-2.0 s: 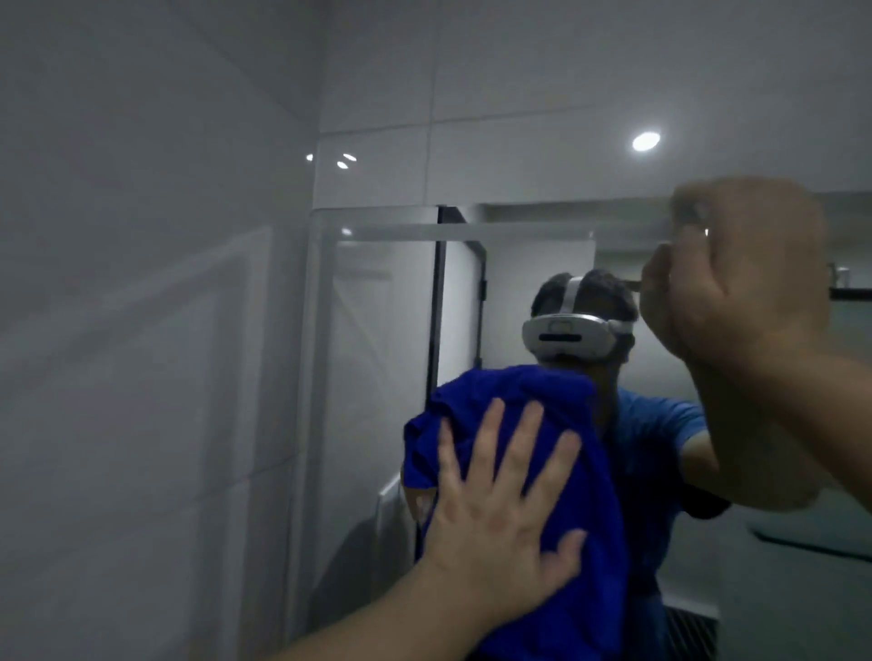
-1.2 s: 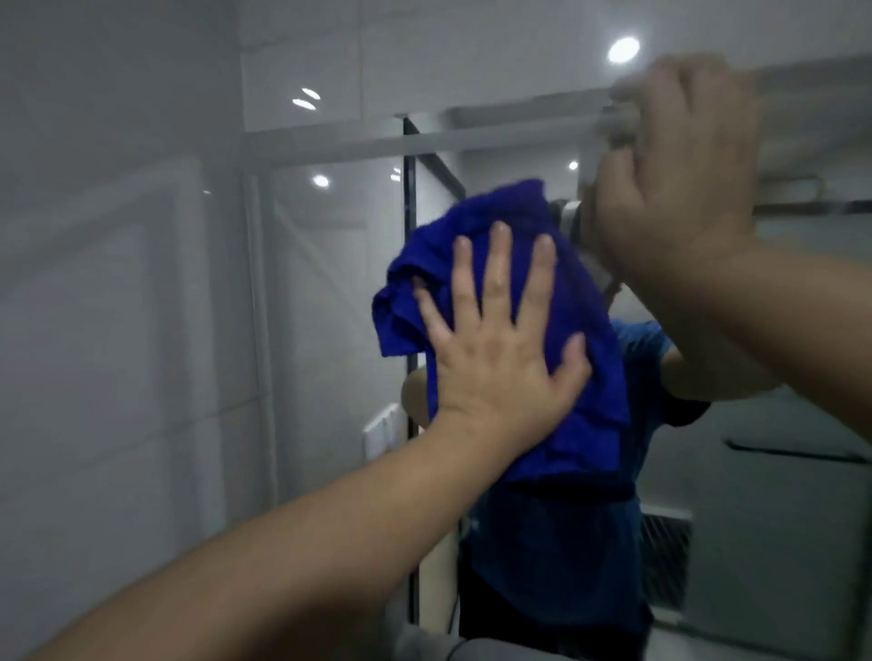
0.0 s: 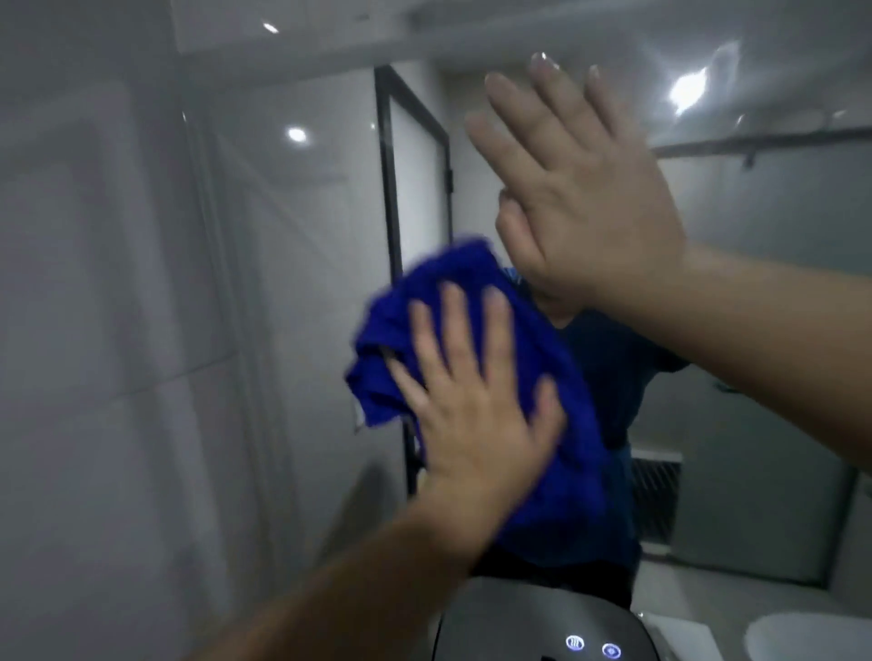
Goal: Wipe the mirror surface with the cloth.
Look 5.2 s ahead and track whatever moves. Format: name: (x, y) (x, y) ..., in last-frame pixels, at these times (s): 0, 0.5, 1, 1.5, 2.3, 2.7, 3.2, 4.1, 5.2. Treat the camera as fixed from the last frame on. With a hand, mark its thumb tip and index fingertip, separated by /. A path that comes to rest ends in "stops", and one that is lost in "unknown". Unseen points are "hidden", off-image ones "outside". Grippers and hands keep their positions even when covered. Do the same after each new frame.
blue cloth: (484, 388) (423, 468) (332, 212) (393, 459) (526, 228) (688, 497) (702, 225) outside (575, 62)
left hand: (538, 380)/(480, 293) (417, 507)/(459, 480) (358, 154)/(279, 99) (385, 528)/(422, 442) (591, 223)/(557, 111) (721, 549)/(771, 494) (794, 258)/(832, 108) outside (652, 37)/outside
right hand: (506, 195)/(489, 108) (511, 193)/(486, 106) (493, 170)/(484, 114) (508, 168)/(490, 116) (707, 81)/(684, 100) outside outside outside outside

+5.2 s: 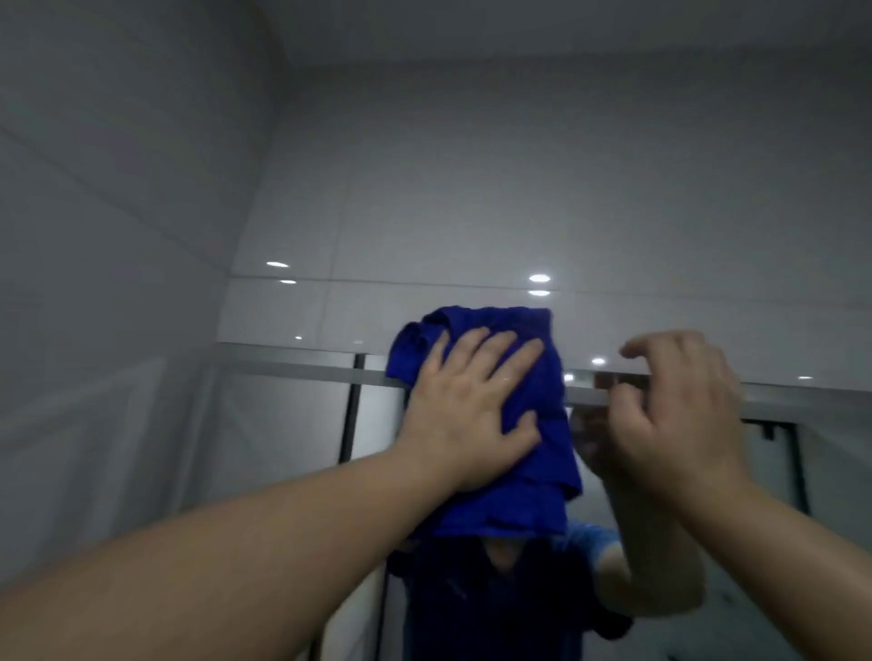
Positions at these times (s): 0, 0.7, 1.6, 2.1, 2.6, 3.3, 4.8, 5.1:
blue cloth: (488, 420) (269, 397) (262, 400) (444, 411) (294, 401) (575, 425) (577, 434) (820, 457)
left hand: (533, 420)/(534, 343) (306, 339)/(287, 344) (292, 342)/(272, 341) (480, 364)/(449, 353) (329, 349)/(316, 345) (627, 383)/(576, 366) (463, 354)/(460, 381) (461, 361)/(459, 381)
right hand: (633, 396)/(630, 366) (679, 400)/(678, 406) (675, 397)/(675, 400) (680, 404)/(680, 404) (681, 400)/(678, 403) (692, 378)/(682, 398) (549, 365)/(561, 365) (788, 378)/(805, 384)

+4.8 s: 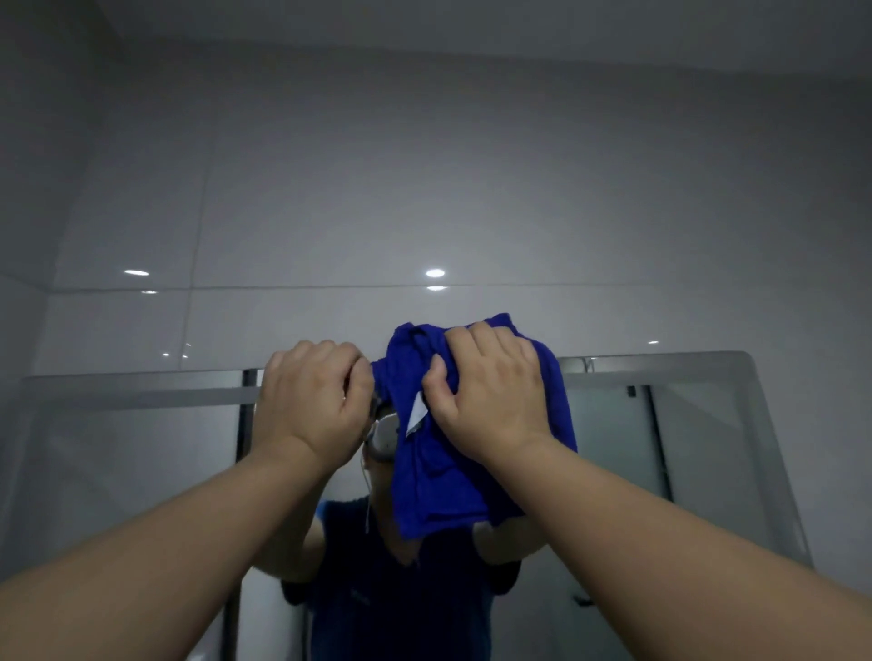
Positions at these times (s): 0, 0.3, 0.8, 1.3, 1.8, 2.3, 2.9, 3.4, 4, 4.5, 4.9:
blue cloth: (473, 423) (663, 411) (501, 427) (565, 370) (557, 421) (463, 547) (544, 405) (696, 396) (592, 413) (503, 422) (675, 394)
left hand: (354, 357)/(355, 385) (353, 364)/(353, 386) (351, 357)/(354, 386) (355, 360)/(353, 386) (352, 356)/(357, 387) (359, 365)/(365, 384) (361, 367)/(357, 385) (360, 373)/(355, 390) (372, 367)/(352, 388) (366, 368)/(349, 387) (362, 367)/(354, 389)
right hand: (441, 359)/(454, 357) (636, 348)/(649, 351) (461, 380)/(490, 354) (528, 328)/(556, 311) (508, 407)/(530, 358) (417, 568)/(403, 478) (486, 360)/(516, 344) (664, 342)/(688, 353) (543, 383)/(587, 348) (477, 385)/(479, 346) (665, 344)/(681, 351)

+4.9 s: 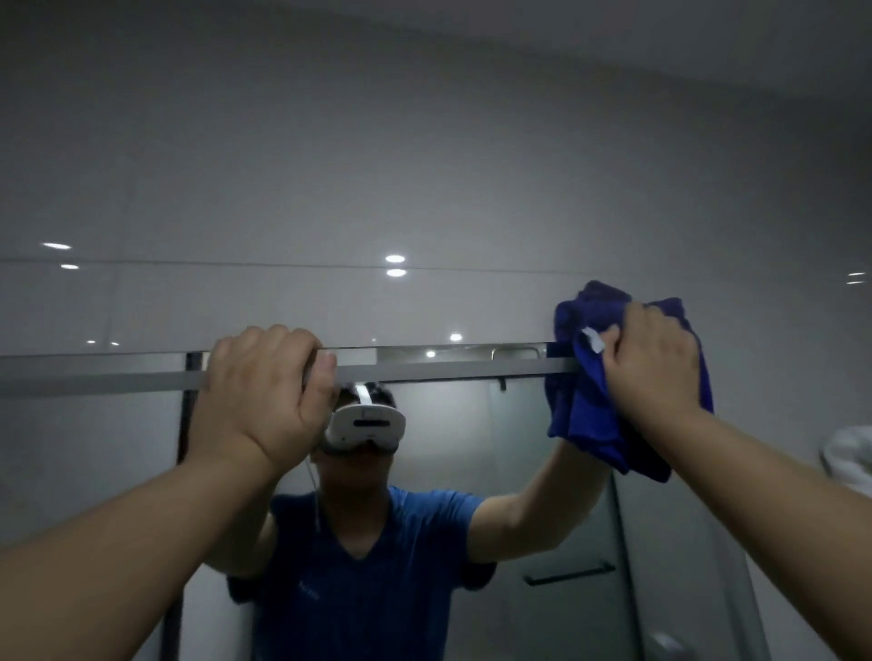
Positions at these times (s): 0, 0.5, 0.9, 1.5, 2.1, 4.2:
blue cloth: (627, 379) (383, 408) (539, 389) (676, 412) outside outside
left hand: (319, 350)/(310, 373) (315, 343)/(297, 372) (330, 365)/(303, 365) (601, 530)/(613, 467) (616, 523)/(619, 455) (609, 521)/(612, 454)
right hand: (619, 332)/(632, 338) (334, 369)/(348, 351) (522, 351)/(537, 338) (692, 371)/(712, 372) outside outside

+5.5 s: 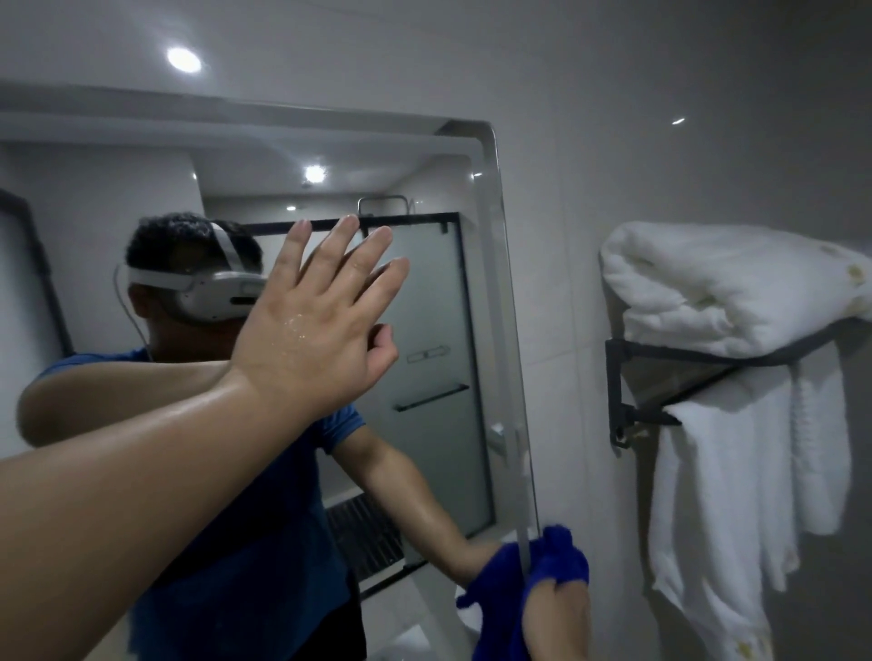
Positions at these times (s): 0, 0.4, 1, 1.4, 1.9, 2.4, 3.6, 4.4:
blue cloth: (522, 589) (489, 302) (444, 343) (433, 334) (313, 266) (239, 308) outside outside
left hand: (381, 318)/(390, 250) (387, 321)/(392, 252) (376, 329)/(385, 269) (434, 313)/(420, 246) (310, 266)/(303, 182) (358, 305)/(280, 216) outside/(19, 509) outside
right hand: (562, 546)/(547, 559) (486, 253)/(505, 256) (418, 350)/(435, 318) (409, 259)/(406, 259) (384, 203)/(359, 212) (336, 225)/(329, 233) outside outside

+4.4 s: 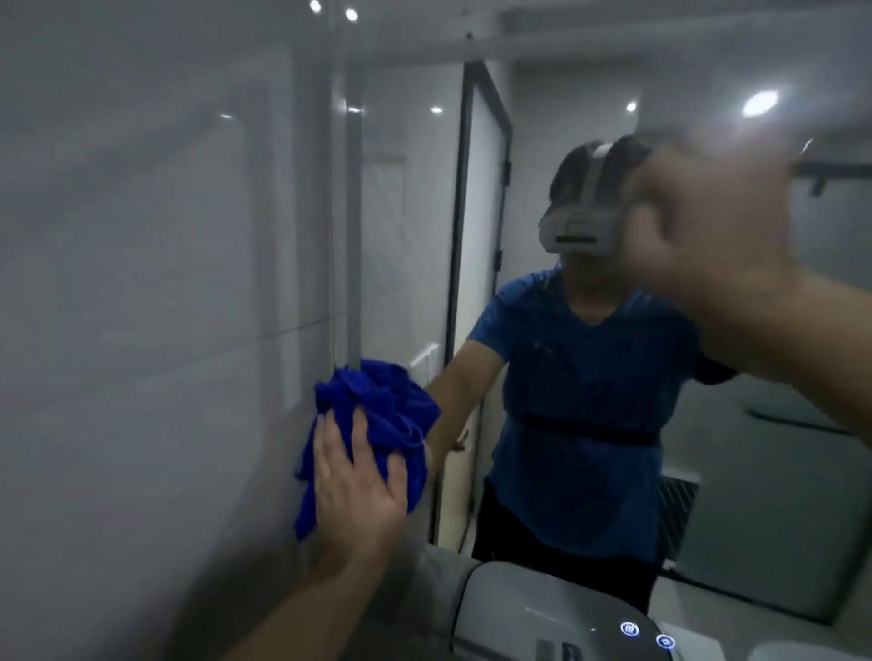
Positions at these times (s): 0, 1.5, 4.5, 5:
blue cloth: (368, 439) (390, 445) outside (362, 609)
left hand: (388, 446)/(349, 406) (424, 436)/(381, 386) outside (330, 591)/(345, 586)
right hand: (642, 204)/(648, 201) outside outside outside

